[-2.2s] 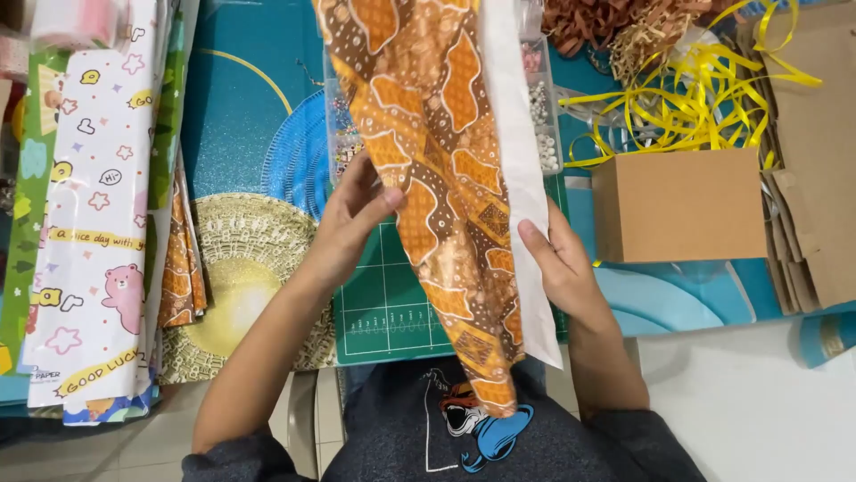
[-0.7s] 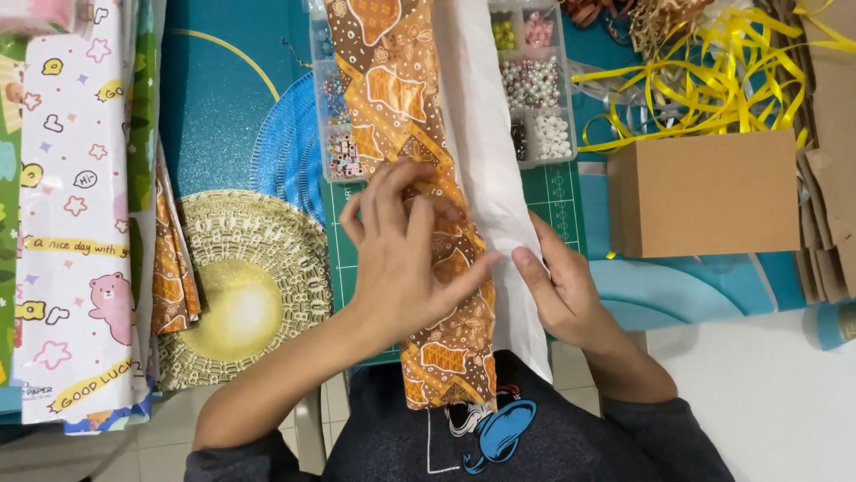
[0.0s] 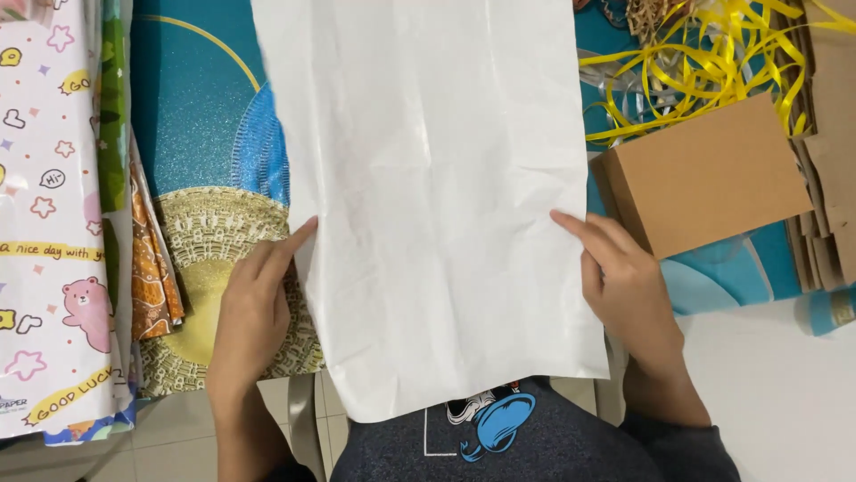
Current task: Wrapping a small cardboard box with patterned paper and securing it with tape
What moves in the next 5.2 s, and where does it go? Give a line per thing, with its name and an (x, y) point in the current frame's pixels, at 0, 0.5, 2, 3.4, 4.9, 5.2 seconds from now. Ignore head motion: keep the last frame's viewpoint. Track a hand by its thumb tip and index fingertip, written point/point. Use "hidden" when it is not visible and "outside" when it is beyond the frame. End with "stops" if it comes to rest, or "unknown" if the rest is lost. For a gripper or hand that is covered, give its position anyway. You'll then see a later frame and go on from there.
orange and brown patterned wrapping paper sheet: (439, 194) (436, 195) (461, 182) (449, 236) (443, 263) (440, 259)
small brown cardboard box: (705, 178) (705, 178) (705, 178) hidden (464, 227) (464, 227)
left hand: (275, 275)/(310, 226) (321, 287)/(358, 260) (338, 312)/(350, 301) (359, 361)/(376, 345) (338, 319)/(342, 321) (331, 310)/(332, 310)
right hand: (590, 235)/(555, 218) (574, 264)/(534, 257) (839, 175)/outside unknown

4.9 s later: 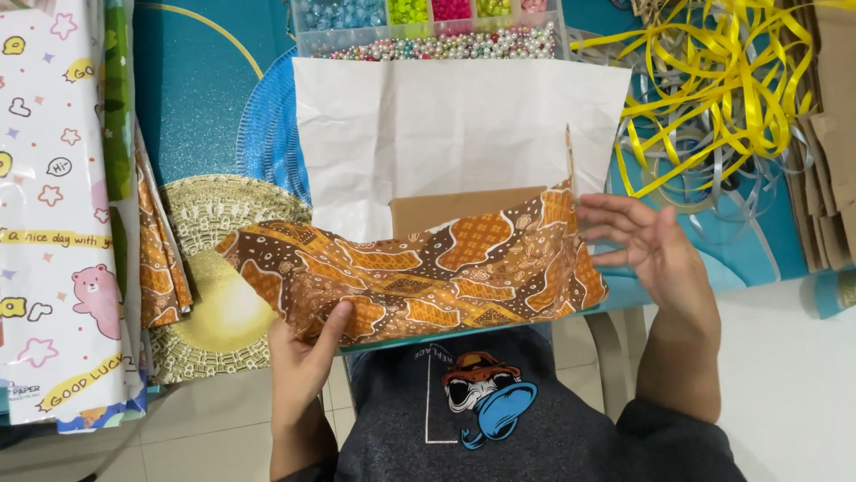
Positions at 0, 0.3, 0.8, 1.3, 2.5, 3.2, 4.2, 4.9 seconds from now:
orange and brown patterned wrapping paper sheet: (448, 248) (445, 243) (456, 225) (472, 216) (464, 191) (457, 206) (453, 206) (466, 205)
left hand: (345, 305)/(349, 308) (338, 296)/(338, 297) (316, 272)/(304, 319) (485, 343)/(476, 273) (538, 310)/(503, 209) (537, 330)/(495, 199) (534, 325)/(485, 195) (525, 294)/(472, 186)
right hand: (665, 211)/(588, 201) (591, 237)/(598, 218) (596, 228)/(610, 254) (610, 210)/(638, 197) (464, 183)/(468, 169) (463, 179)/(474, 187) (462, 176)/(475, 182) (512, 182)/(532, 178)

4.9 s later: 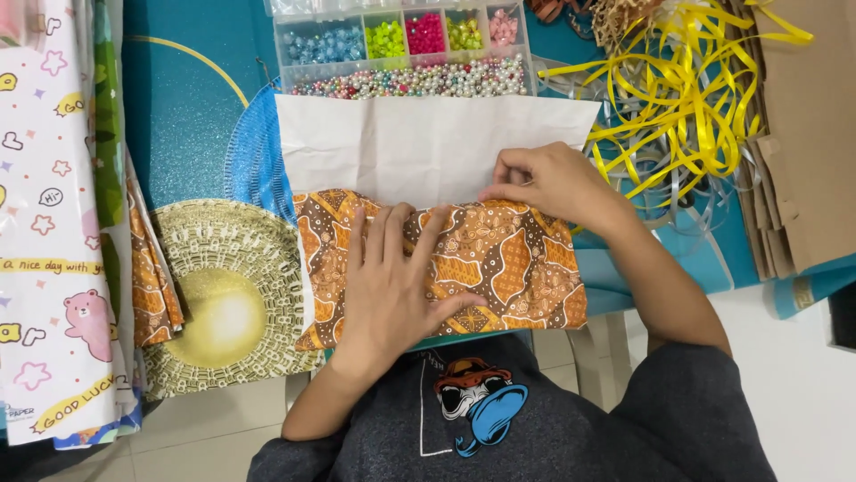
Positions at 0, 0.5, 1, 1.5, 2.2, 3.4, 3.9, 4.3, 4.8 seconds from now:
orange and brown patterned wrapping paper sheet: (439, 221) (438, 221) (434, 217) (433, 215) (434, 219) (432, 227) (433, 229) (435, 240) (435, 268)
left hand: (492, 305)/(442, 205) (442, 256)/(414, 198) (305, 235)/(277, 219) (299, 241)/(268, 206) (298, 278)/(270, 240) (499, 335)/(460, 210) (495, 344)/(465, 206) (492, 338)/(469, 206) (490, 345)/(454, 234)
right hand: (482, 198)/(502, 194) (456, 353)/(430, 232) (449, 336)/(424, 233) (447, 337)/(421, 231) (452, 335)/(424, 233) (516, 233)/(515, 205) (447, 116)/(453, 88) (443, 140)/(459, 133) (460, 233)/(460, 234)

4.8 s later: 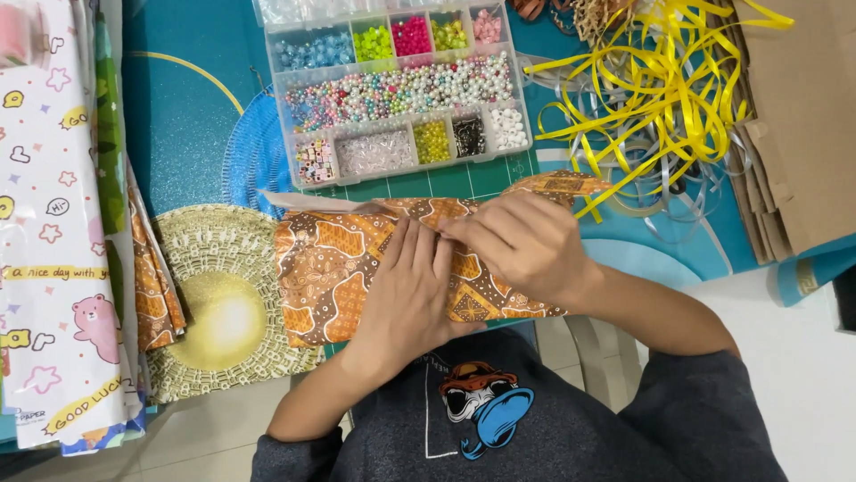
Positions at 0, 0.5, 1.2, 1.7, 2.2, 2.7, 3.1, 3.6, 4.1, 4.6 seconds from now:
left hand: (488, 337)/(447, 229) (484, 322)/(446, 262) (465, 320)/(445, 293) (481, 333)/(449, 246) (484, 330)/(462, 248) (482, 330)/(461, 249) (483, 328)/(459, 249) (482, 328)/(458, 249) (482, 325)/(448, 251) (476, 317)/(453, 248)
right hand: (448, 223)/(449, 225) (455, 244)/(458, 241) (460, 261)/(453, 258) (470, 283)/(461, 261) (592, 197)/(589, 181) (577, 190)/(553, 181) (577, 195)/(563, 202) (580, 202)/(572, 206) (594, 195)/(581, 208) (466, 306)/(457, 263)

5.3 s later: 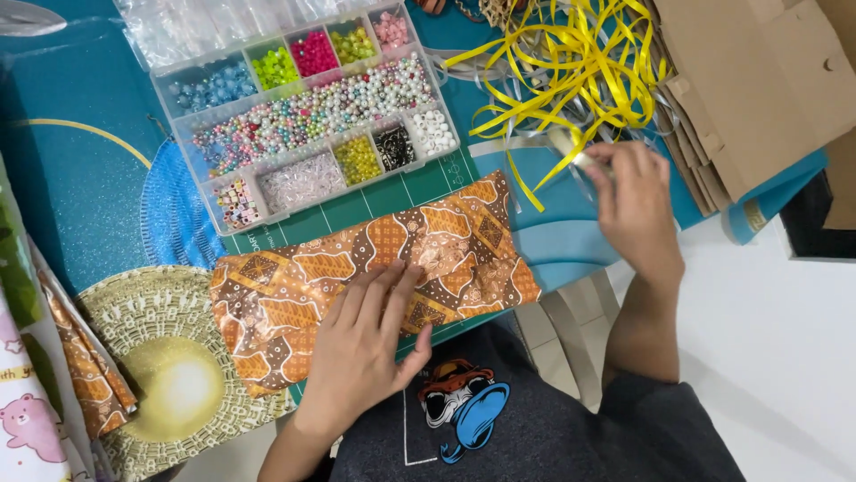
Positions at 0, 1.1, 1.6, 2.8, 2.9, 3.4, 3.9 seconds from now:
roll of clear tape: (575, 158) (407, 293) (411, 301) (390, 287) (390, 287) (396, 280) (389, 287)
left hand: (433, 324)/(415, 268) (459, 367)/(360, 235) (455, 374)/(397, 247) (439, 344)/(374, 234) (439, 342)/(375, 231) (446, 341)/(374, 228) (440, 340)/(365, 227)
right hand: (590, 168)/(588, 154) (436, 343)/(441, 310) (438, 349)/(451, 308) (407, 350)/(398, 269) (407, 350)/(403, 281) (418, 347)/(429, 329) (417, 338)/(439, 309)

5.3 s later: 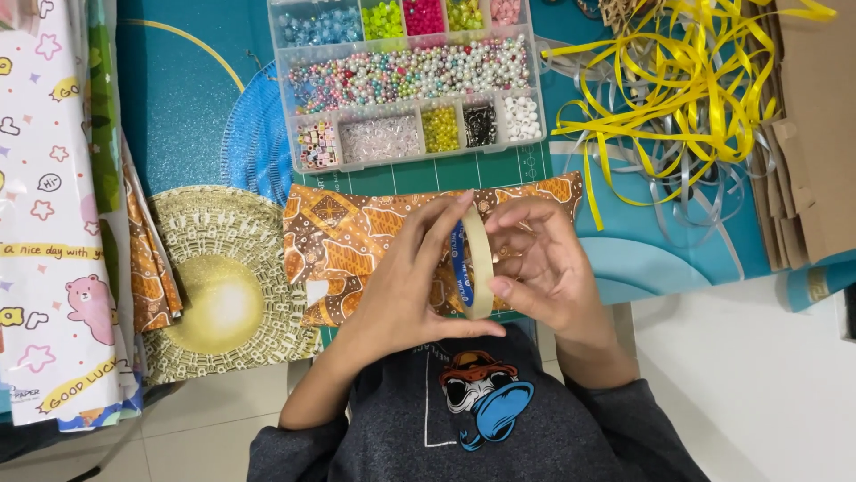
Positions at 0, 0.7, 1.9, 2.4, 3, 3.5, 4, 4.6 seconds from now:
left hand: (502, 337)/(468, 200) (495, 321)/(462, 196) (499, 334)/(465, 204) (498, 316)/(488, 235) (498, 311)/(492, 235) (491, 298)/(488, 230) stops
right hand: (492, 281)/(504, 228) (469, 310)/(492, 243) (478, 295)/(488, 257) (486, 311)/(489, 309) (483, 291)/(490, 305) (475, 295)/(503, 300) (485, 287)/(499, 306) (483, 293)/(511, 309)

